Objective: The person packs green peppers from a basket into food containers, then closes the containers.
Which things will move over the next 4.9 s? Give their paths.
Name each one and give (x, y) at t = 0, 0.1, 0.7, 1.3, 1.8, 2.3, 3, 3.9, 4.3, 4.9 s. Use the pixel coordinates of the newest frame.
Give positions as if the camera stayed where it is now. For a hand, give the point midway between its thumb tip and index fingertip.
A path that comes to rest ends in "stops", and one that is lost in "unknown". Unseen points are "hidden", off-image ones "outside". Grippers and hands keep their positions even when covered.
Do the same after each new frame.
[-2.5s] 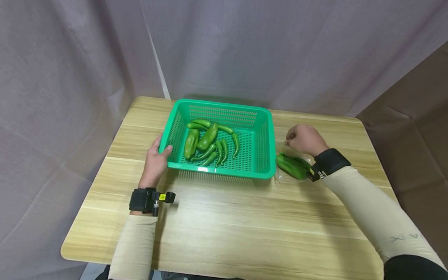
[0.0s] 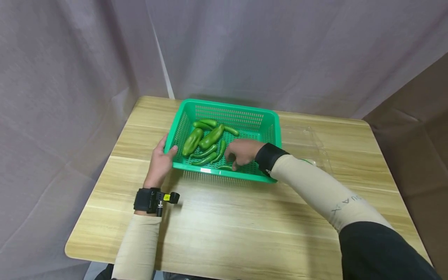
thin curved green pepper: (230, 167) (230, 169) (229, 165) (231, 156) (233, 155) (251, 152) (276, 149) (305, 150) (313, 153) (322, 159)
right hand: (238, 166) (238, 169) (241, 164) (246, 155) (249, 154) (264, 150) (291, 150) (316, 157) (322, 159) (330, 165)

